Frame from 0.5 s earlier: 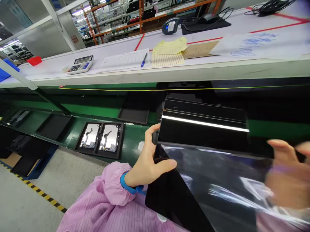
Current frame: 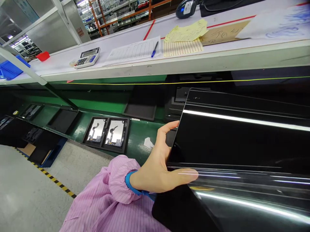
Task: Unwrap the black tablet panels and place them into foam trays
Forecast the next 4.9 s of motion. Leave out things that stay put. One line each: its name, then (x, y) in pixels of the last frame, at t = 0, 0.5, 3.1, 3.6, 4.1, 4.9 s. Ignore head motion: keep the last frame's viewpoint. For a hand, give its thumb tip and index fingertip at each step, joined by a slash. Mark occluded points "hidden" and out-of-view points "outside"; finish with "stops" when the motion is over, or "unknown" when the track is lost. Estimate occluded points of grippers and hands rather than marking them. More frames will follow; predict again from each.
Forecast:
black tablet panel with clear film: (237, 166) (241, 177) (211, 145) (125, 128) (100, 124) (67, 147)
black foam tray: hidden hidden hidden (173, 164) (168, 154) (100, 133)
left hand: (224, 186)/(182, 122) (172, 147)/(165, 122) (172, 119)/(169, 103) (120, 127)/(114, 113) (92, 126)/(83, 118) (64, 154)/(56, 152)

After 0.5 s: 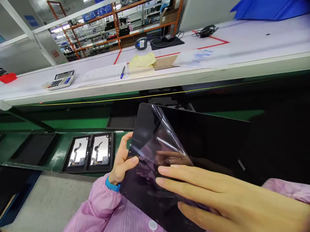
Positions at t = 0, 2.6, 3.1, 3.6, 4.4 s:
black tablet panel with clear film: (184, 166) (168, 146) (106, 144) (80, 144) (38, 183)
black foam tray: hidden hidden (152, 169) (147, 160) (81, 154)
left hand: (139, 155)/(135, 133) (139, 130)/(137, 116) (101, 144)/(93, 130) (70, 148)/(59, 141) (33, 193)/(21, 193)

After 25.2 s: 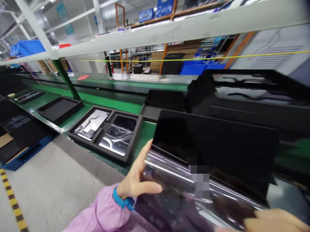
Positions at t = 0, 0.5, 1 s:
black tablet panel with clear film: (206, 174) (203, 179) (201, 184)

